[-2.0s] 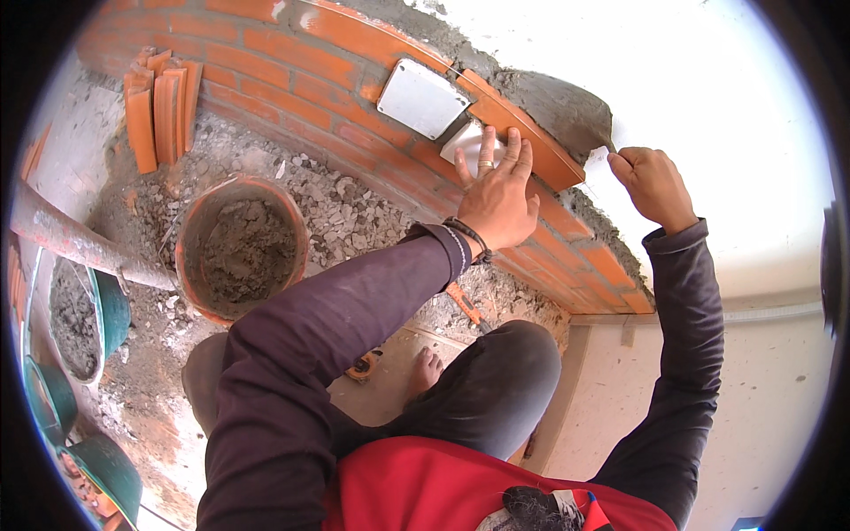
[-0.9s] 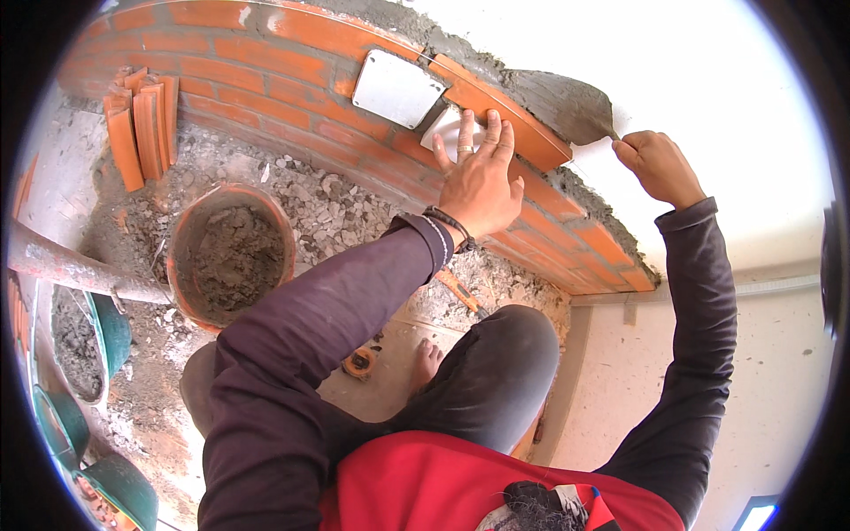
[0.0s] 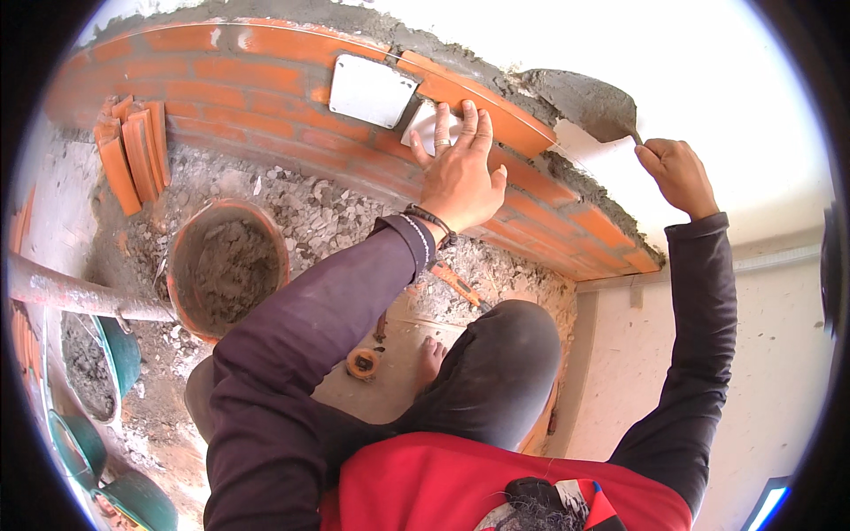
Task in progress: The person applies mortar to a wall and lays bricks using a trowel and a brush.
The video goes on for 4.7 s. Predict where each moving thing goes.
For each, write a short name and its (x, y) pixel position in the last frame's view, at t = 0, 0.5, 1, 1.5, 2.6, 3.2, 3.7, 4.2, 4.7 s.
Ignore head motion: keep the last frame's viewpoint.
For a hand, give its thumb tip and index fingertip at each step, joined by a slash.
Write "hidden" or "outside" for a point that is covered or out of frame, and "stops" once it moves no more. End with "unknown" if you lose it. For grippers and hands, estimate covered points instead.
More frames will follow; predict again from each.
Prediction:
steel trowel with wooden handle: (594, 105) (587, 116) (578, 107) (566, 107) (579, 117) (553, 96) (567, 89) (551, 92) (547, 86)
right hand: (640, 149)/(652, 164) (631, 157)/(640, 171) (621, 150)/(633, 163) (605, 150)/(615, 165) (608, 170)/(621, 182) (583, 151)/(599, 165) (595, 149)/(611, 167) (582, 145)/(599, 162) (595, 117)/(610, 135)

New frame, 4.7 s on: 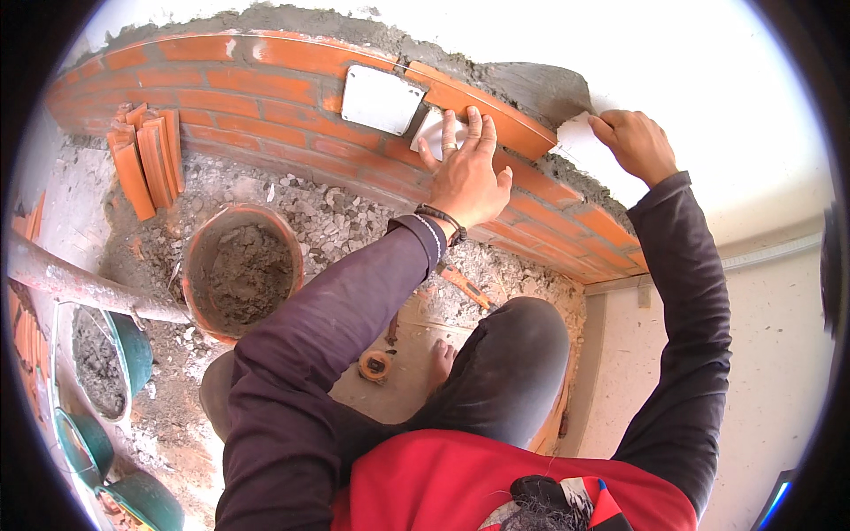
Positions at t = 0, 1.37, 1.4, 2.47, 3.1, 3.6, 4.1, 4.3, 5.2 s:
steel trowel with wooden handle: (547, 92) (566, 103) (569, 102) (561, 94) (551, 103) (602, 131) (565, 111) (591, 132) (627, 132)
right hand: (593, 119)/(609, 137) (602, 146)/(616, 163) (602, 147)/(617, 164) (604, 134)/(618, 157) (604, 127)/(624, 150) (646, 152)/(665, 175) (612, 131)/(633, 150) (633, 154)/(652, 173) (662, 170)/(672, 186)

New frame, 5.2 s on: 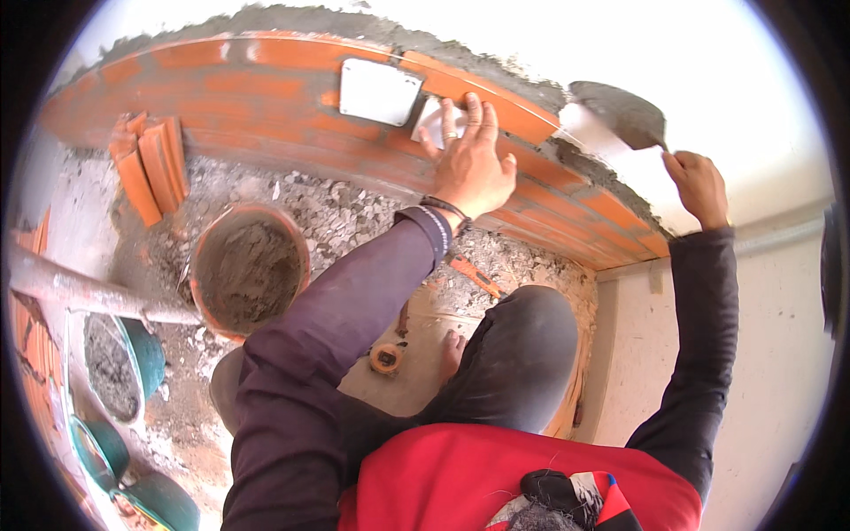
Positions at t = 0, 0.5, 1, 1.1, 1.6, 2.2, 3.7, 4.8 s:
steel trowel with wooden handle: (628, 115) (349, 224) (378, 260) (384, 260) (279, 269) (390, 253) (365, 233) (273, 268)
left hand: (504, 157)/(481, 102) (510, 302)/(497, 295) (486, 336)/(478, 329) (485, 337)/(478, 330) (469, 355)/(463, 350) (462, 351)/(457, 348) (381, 431)/(370, 420) (299, 470)/(309, 432)
right hand: (666, 153)/(677, 169) (416, 244)/(404, 226) (424, 266)/(412, 252) (437, 266)/(426, 254) (330, 267)/(349, 284) (434, 270)/(437, 272) (416, 259)/(421, 253) (346, 269)/(345, 255)

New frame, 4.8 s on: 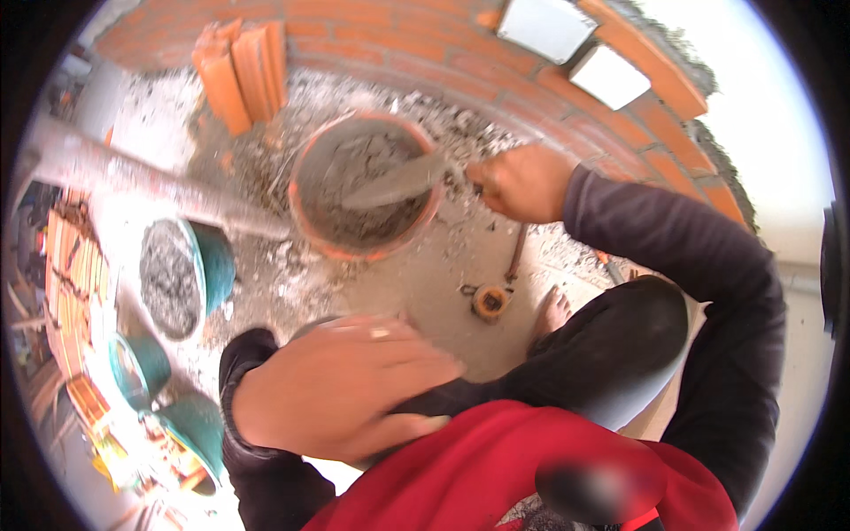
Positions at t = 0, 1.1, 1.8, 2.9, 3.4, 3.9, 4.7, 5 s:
steel trowel with wooden handle: (405, 182) (601, 239) (590, 235) (623, 213) (609, 189) (587, 157) (410, 168) (400, 191)
left hand: (420, 419)/(442, 373) (562, 4)/(543, 19) outside/(539, 12) (644, 90)/(606, 42) (690, 220)/(686, 182) unknown
right hand: (490, 196)/(491, 182) (619, 174)/(619, 164) (594, 155)/(598, 147) (628, 248)/(639, 259) (607, 248)/(610, 248) (614, 219)/(630, 221) (480, 110)/(478, 102) (448, 144)/(444, 138)

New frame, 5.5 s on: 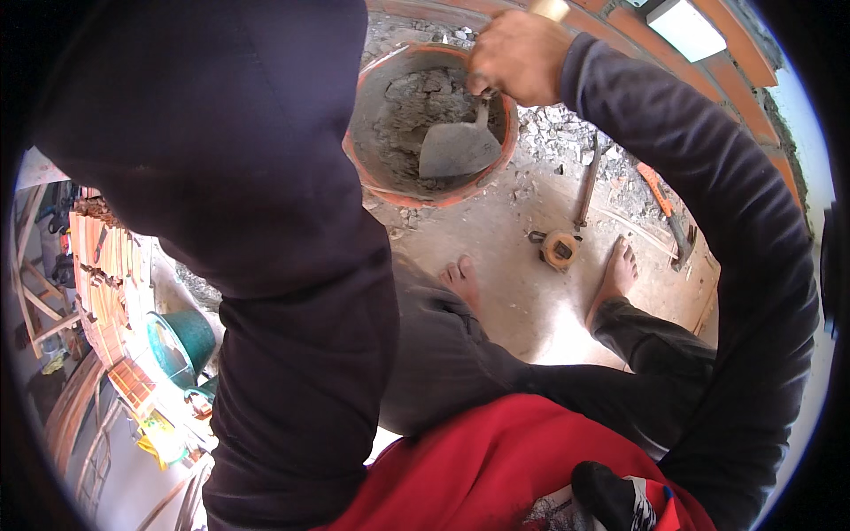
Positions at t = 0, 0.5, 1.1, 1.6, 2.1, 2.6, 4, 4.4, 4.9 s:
steel trowel with wooden handle: (460, 147) (543, 105) hidden hidden (722, 2) (719, 2) hidden hidden hidden
right hand: (504, 83)/(493, 82) (610, 140)/(594, 121) (771, 124)/(765, 121) (780, 110)/(772, 111) (770, 88)/(761, 99) unknown

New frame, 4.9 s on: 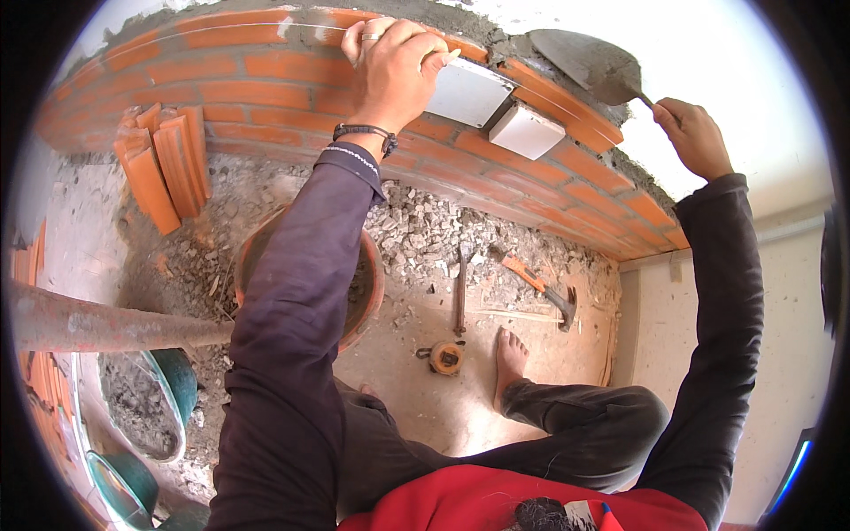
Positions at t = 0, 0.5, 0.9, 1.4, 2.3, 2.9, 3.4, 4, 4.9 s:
steel trowel with wooden handle: (595, 66) (567, 88) (572, 91) (576, 99) (571, 93) (575, 93) (566, 93) (581, 59) (563, 67)
right hand: (655, 107)/(659, 115) (636, 89)/(652, 121) (639, 95)/(655, 132) (643, 103)/(659, 142) (637, 94)/(658, 133) (641, 98)/(663, 137) (634, 92)/(656, 130) (651, 99)/(659, 103) (630, 101)/(643, 104)

